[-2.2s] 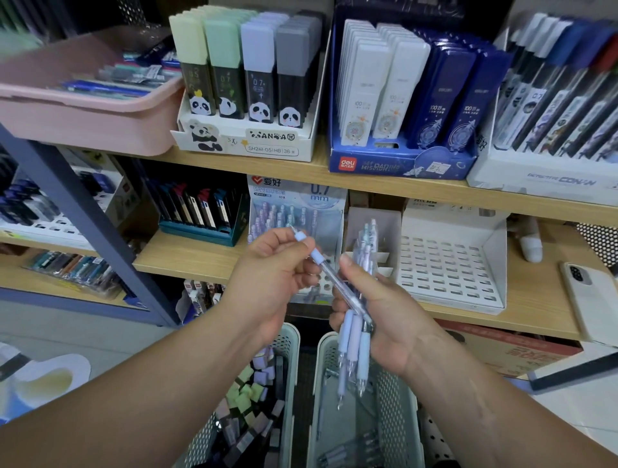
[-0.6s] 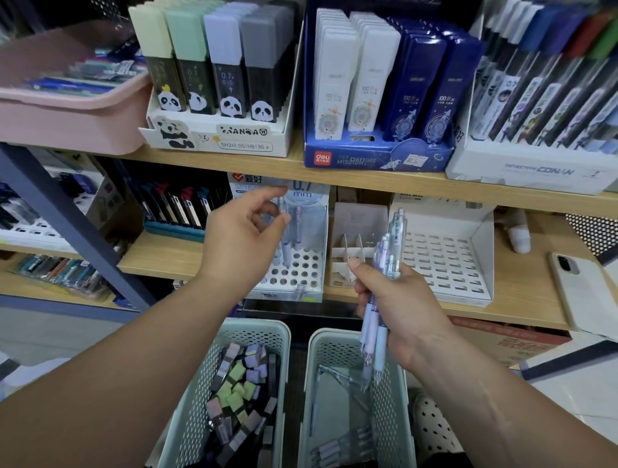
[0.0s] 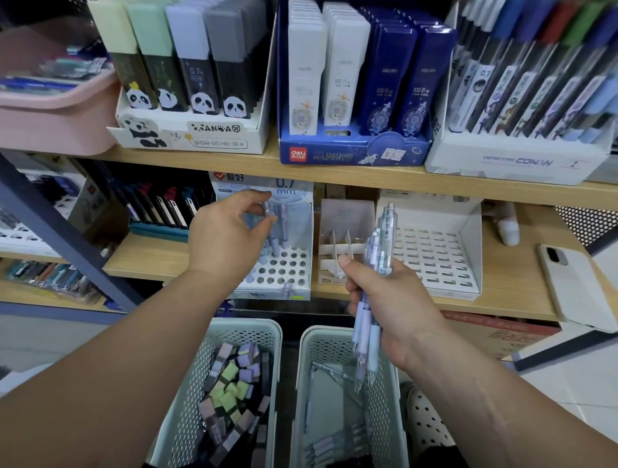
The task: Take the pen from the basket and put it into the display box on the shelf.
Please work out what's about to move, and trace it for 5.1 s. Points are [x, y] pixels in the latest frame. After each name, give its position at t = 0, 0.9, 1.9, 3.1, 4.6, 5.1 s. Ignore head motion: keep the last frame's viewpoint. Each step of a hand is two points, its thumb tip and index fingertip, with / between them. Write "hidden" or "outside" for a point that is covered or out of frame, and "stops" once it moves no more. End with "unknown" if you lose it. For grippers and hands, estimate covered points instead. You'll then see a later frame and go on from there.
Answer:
bunch of pastel pens: [373, 292] [353, 298] [324, 295] [370, 290] [345, 299] [326, 305]
lavender pen: hidden hidden [295, 284] [275, 225] hidden hidden
left hand: [270, 212]/[264, 191] [277, 233]/[272, 196] [267, 247]/[278, 241] [271, 208]/[273, 190] [321, 260]/[324, 262] [296, 267]/[298, 264]
right hand: [339, 255]/[350, 265] [315, 263]/[326, 271] [282, 271]/[288, 277] [336, 265]/[345, 271] [304, 280]/[308, 283] [285, 276]/[286, 286]

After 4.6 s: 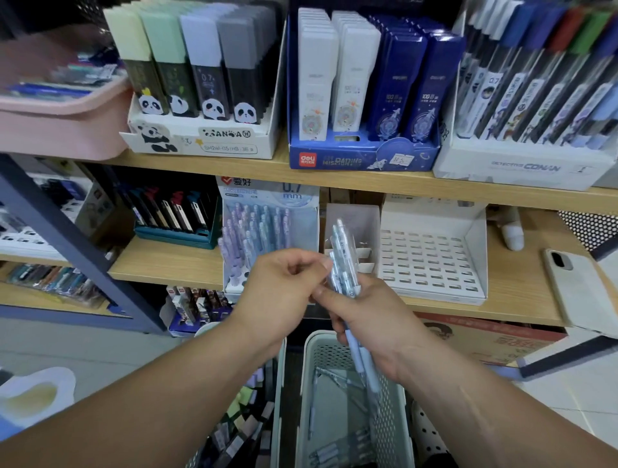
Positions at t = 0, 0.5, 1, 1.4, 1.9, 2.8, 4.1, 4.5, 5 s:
bunch of pastel pens: [353, 304] [334, 310] [335, 313] [354, 310] [366, 305] [366, 305] [356, 327] [376, 316] [386, 316]
light blue pen: hidden [319, 323] [286, 279] [260, 243] [272, 242] hidden hidden hidden hidden
light blue pen: hidden hidden hidden hidden hidden hidden [264, 254] [282, 228] [293, 218]
left hand: [329, 264]/[332, 266] [304, 271]/[306, 268] [260, 240]/[258, 241] [245, 216]/[241, 215] [267, 219]/[260, 222] [275, 230]/[270, 216] [238, 230]/[239, 227] [270, 197]/[264, 193] [296, 208]/[293, 205]
right hand: [312, 285]/[316, 288] [294, 281]/[294, 291] [301, 285]/[300, 294] [322, 281]/[323, 294] [338, 278]/[335, 289] [333, 281]/[330, 292] [325, 289]/[320, 304] [343, 280]/[336, 293] [352, 278]/[345, 292]

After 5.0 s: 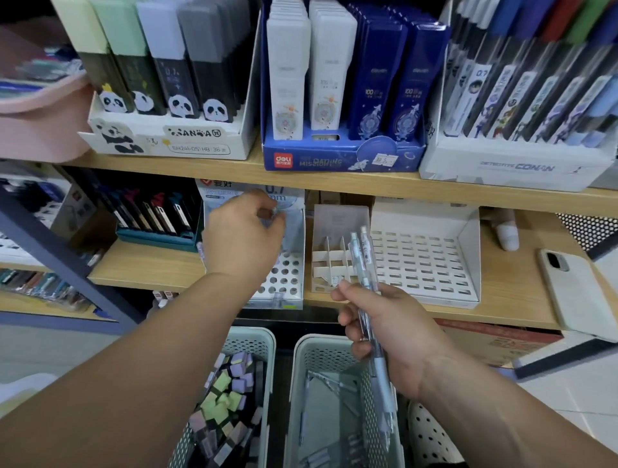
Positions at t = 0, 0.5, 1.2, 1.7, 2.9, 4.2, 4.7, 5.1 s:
bunch of pastel pens: [372, 323] [377, 326] [379, 328] [364, 323] [355, 327] [387, 311] [362, 297] [329, 306]
periwinkle grip pen: hidden hidden hidden hidden hidden [373, 350] [330, 322] [279, 341]
left hand: [279, 209]/[276, 207] [275, 205]/[275, 203] [281, 216]/[281, 217] [287, 237]/[274, 211] [238, 212]/[226, 210] [294, 236]/[292, 222] [330, 325]/[328, 310] [278, 347]/[284, 331]
right hand: [336, 284]/[330, 298] [344, 285]/[336, 299] [344, 285]/[337, 300] [324, 289]/[318, 298] [317, 288]/[313, 292] [353, 276]/[346, 268] [336, 261]/[332, 248] [295, 274]/[290, 270]

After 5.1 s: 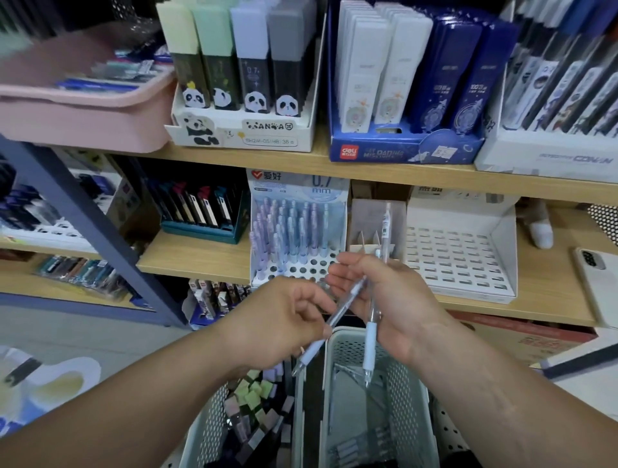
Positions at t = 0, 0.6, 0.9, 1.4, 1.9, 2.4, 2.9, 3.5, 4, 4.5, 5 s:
bunch of pastel pens: [378, 292] [347, 300] [354, 308] [370, 309] [404, 307] [420, 296] [417, 293] [382, 281] hidden hidden hidden
periwinkle grip pen: [330, 324] [297, 327] [301, 319] [321, 306] [299, 241] [300, 238] hidden hidden hidden hidden hidden
pale blue grip pen: hidden hidden hidden hidden hidden hidden hidden hidden [329, 307] [339, 317] [319, 238]
white patterned pen: hidden hidden hidden hidden hidden hidden hidden hidden [370, 263] [379, 266] [411, 254]
left hand: [330, 330]/[335, 315] [314, 317]/[310, 298] [319, 309]/[315, 292] [323, 283]/[327, 268] [295, 230]/[292, 246] [294, 225]/[295, 212] [309, 238]/[300, 224] [373, 323]/[373, 311] [338, 314]/[328, 302] [340, 273]/[342, 276] [318, 219]/[319, 226]
right hand: [345, 262]/[338, 259] [312, 273]/[318, 277] [313, 274]/[321, 284] [334, 272]/[330, 282] [375, 269]/[365, 283] [393, 256]/[382, 271] [395, 253]/[382, 269] [369, 242]/[339, 262] [339, 272]/[339, 277] [343, 286]/[348, 290] [384, 265]/[371, 280]

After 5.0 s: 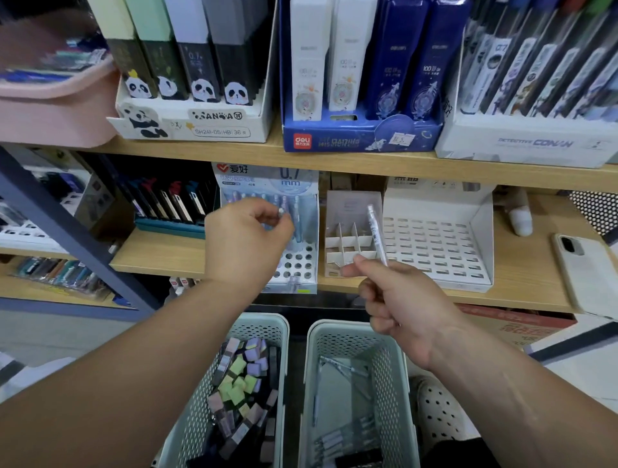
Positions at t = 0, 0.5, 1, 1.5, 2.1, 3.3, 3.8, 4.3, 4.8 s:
white patterned pen: [380, 246] [388, 242] [381, 245] [372, 244] [323, 265] [249, 256] [233, 231] [239, 242] [235, 244]
left hand: [285, 212]/[286, 219] [284, 212]/[285, 226] [300, 219]/[292, 226] [296, 215]/[288, 225] [309, 234]/[314, 235] [200, 238]/[219, 213] [208, 221]/[209, 217] [223, 229]/[218, 224] [223, 229]/[220, 227]
right hand: [353, 258]/[341, 273] [362, 256]/[350, 272] [358, 260]/[347, 278] [355, 262]/[342, 280] [316, 274]/[304, 300] [264, 236]/[258, 228] [233, 205]/[230, 194] [235, 220]/[237, 213] [228, 223]/[242, 226]

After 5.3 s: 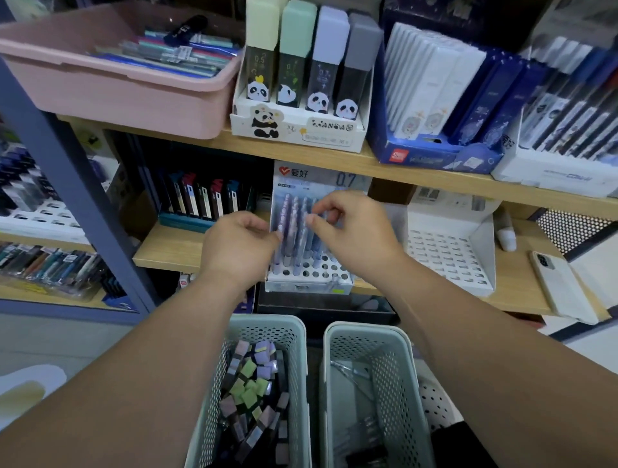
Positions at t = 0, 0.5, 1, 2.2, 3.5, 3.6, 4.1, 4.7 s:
slim black case: [365, 455] [365, 455] [365, 455] [354, 418] hidden hidden hidden hidden
bunch of clear gray pens: [356, 436] [356, 436] [356, 436] [356, 436] [356, 436] [356, 436] [351, 446] [344, 452]
left hand: [279, 228]/[272, 226] [316, 367]/[304, 369] [336, 415]/[312, 412] [319, 411]/[307, 411] [317, 400]/[300, 408] [322, 407]/[302, 403] [334, 416]/[294, 381] [331, 413]/[293, 380]
right hand: [308, 216]/[313, 214] [392, 374]/[390, 370] [356, 372]/[356, 361] [354, 428]/[355, 416] [352, 420]/[345, 383] [348, 421]/[343, 387] outside/[347, 440] outside/[344, 457]

